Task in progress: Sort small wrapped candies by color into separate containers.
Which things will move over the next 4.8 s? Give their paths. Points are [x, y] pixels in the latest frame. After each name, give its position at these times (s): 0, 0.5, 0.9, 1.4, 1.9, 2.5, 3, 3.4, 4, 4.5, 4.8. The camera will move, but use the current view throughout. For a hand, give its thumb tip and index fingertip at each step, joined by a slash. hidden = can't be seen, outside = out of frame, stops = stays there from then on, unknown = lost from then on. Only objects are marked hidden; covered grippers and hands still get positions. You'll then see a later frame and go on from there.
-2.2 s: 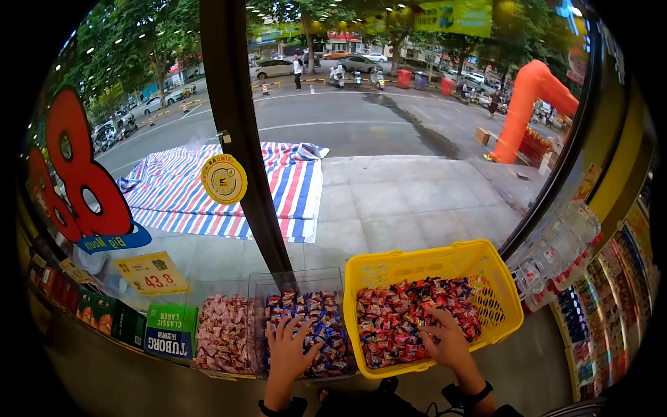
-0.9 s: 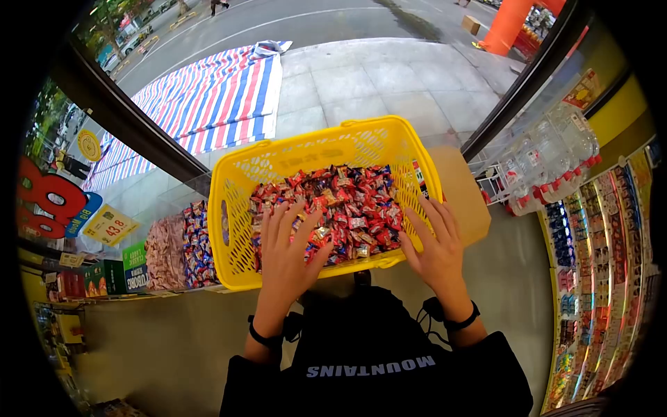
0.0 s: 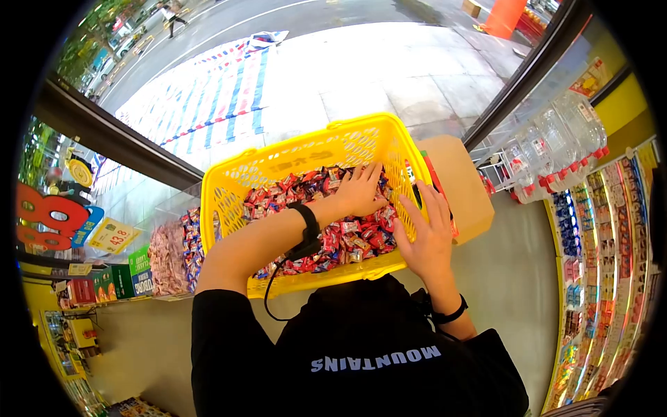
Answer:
pink wrapped candy: hidden hidden hidden hidden hidden [260, 308] [274, 333] [299, 349] [268, 358] [243, 357] [250, 354]
left hand: [383, 206]/[379, 164] [379, 211]/[379, 177] [365, 209]/[385, 175] [363, 257]/[398, 218] [331, 288]/[332, 244] [255, 310]/[249, 303] [272, 337]/[265, 328] [294, 353]/[288, 347] [261, 362]/[255, 358] [236, 357]/[231, 354] [242, 355]/[239, 352]
right hand: [399, 221]/[404, 198] [397, 219]/[402, 200] [397, 221]/[404, 200] [385, 231]/[399, 209] [345, 255]/[346, 236] [266, 311]/[262, 300] [281, 335]/[280, 330] [305, 354]/[303, 348] [274, 363]/[272, 358] [249, 361]/[250, 357] [253, 358]/[254, 354]

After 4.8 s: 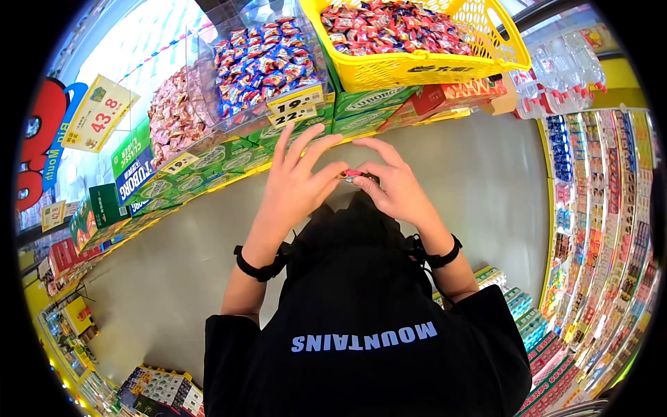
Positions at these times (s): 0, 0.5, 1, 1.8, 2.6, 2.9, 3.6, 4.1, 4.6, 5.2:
left hand: [337, 181]/[340, 168] [273, 93]/[264, 76] [380, 84]/[380, 48] [409, 65]/[420, 43] [436, 19]/outside [491, 2]/outside [441, 35]/[443, 30] [442, 28]/[441, 26] [456, 33]/[455, 32] [518, 58]/[515, 49]
right hand: [355, 182]/[357, 174] [395, 172]/[394, 159] [445, 150]/[448, 132] unknown

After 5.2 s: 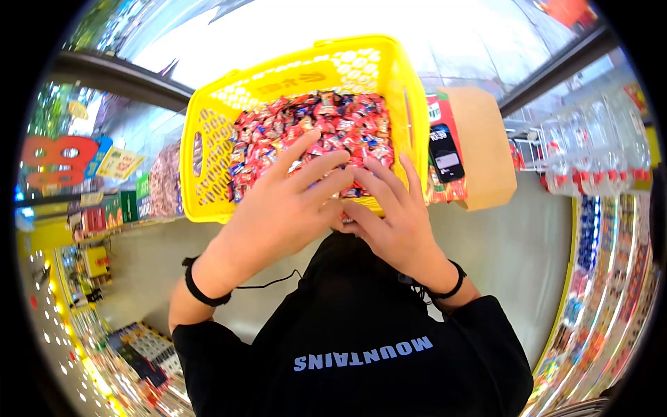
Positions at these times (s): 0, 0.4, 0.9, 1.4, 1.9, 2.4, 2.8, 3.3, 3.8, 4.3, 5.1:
pink wrapped candy: [346, 218] [277, 230] [188, 227] hidden hidden hidden hidden hidden hidden hidden hidden
left hand: [334, 220]/[329, 206] [264, 239]/[256, 234] [190, 232]/[180, 226] [177, 209]/[175, 207] [167, 195]/[160, 196] [205, 188]/[200, 183] [214, 194]/[210, 187] [212, 187]/[212, 180] [212, 186]/[212, 178] [213, 194]/[210, 179] [210, 195]/[204, 183]
right hand: [346, 224]/[347, 205] [290, 229]/[289, 221] [198, 225]/[188, 219] [200, 199]/[187, 189] [213, 204]/[198, 193] [249, 197]/[234, 179] [259, 169]/[259, 156] [307, 146]/[300, 141] [283, 153]/[284, 146] [216, 199]/[202, 188] [216, 191]/[209, 185]

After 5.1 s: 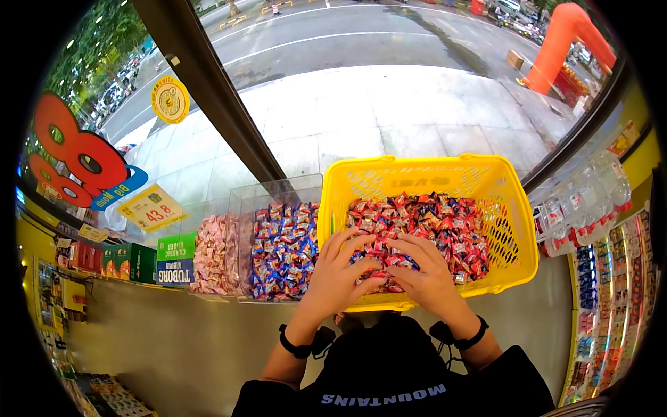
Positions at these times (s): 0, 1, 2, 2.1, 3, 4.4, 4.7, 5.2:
blue wrapped candy: [379, 274] [362, 266] hidden hidden hidden hidden hidden hidden
left hand: [381, 281]/[373, 268] [355, 274]/[350, 261] [308, 276]/[303, 258] [312, 270]/[307, 252] [379, 294]/[388, 265] [449, 241]/[448, 228] [466, 241]/[464, 230] [489, 260]/[491, 243]
right hand: [392, 276]/[391, 269] [394, 274]/[392, 260] [399, 265]/[396, 254] [401, 266]/[398, 255] [417, 272]/[415, 258] [506, 246]/[509, 234] [505, 245]/[509, 231] [509, 253]/[511, 247]

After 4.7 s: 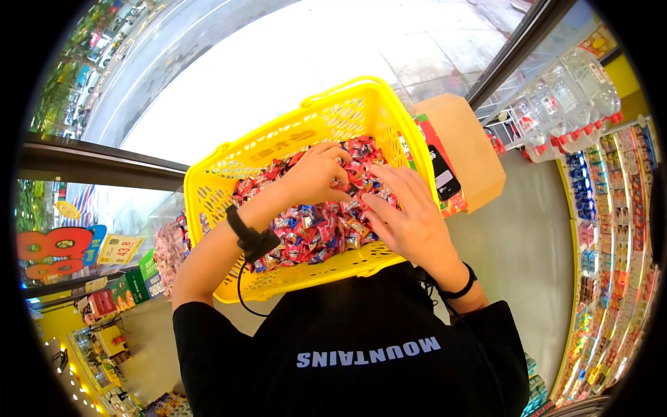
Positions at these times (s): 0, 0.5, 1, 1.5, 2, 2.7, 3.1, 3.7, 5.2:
blue wrapped candy: hidden [354, 224] [347, 245] [275, 290] hidden hidden hidden hidden hidden
left hand: [345, 201]/[343, 187] [351, 237]/[352, 214] [336, 259]/[338, 233] [268, 295]/[258, 282] [201, 283]/[192, 275] [212, 273]/[204, 260] [208, 278]/[195, 262] [237, 269]/[230, 252] [235, 270]/[229, 266]
right hand: [372, 214]/[370, 197] [374, 228]/[375, 219] [370, 244]/[370, 237] [295, 289]/[293, 287] [251, 273]/[243, 268] [250, 270]/[240, 264] [249, 272]/[239, 268] [262, 265]/[252, 253] [243, 270]/[247, 258]

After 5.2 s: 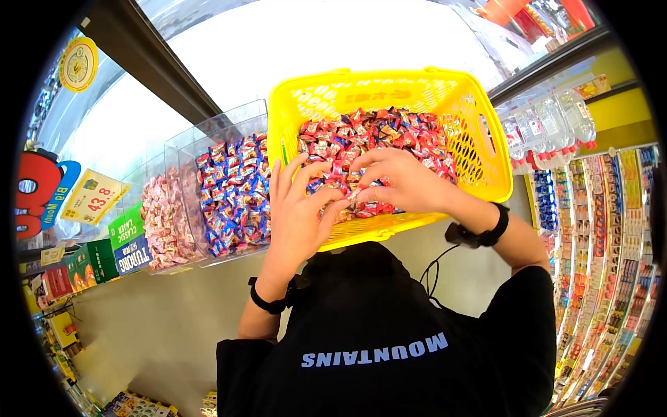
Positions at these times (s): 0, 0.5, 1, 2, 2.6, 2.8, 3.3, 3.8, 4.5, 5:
pink wrapped candy: [352, 196] [342, 207] [346, 200] [345, 200] [268, 200] [223, 223] hidden hidden hidden hidden
left hand: [342, 205]/[336, 199] [346, 213]/[340, 199] [343, 209]/[340, 196] [345, 208]/[339, 192] [257, 208]/[254, 205] [222, 222]/[217, 220] [254, 210]/[250, 190] [344, 220]/[342, 190] [341, 202]/[339, 177] [340, 203]/[333, 193]
right hand: [360, 203]/[362, 190] [355, 205]/[356, 196] [387, 175]/[380, 167] [356, 198]/[355, 187] [355, 207]/[349, 188] [362, 199]/[358, 180] [363, 200]/[358, 183] [376, 163]/[375, 153] [366, 169]/[360, 163] [364, 204]/[367, 192]

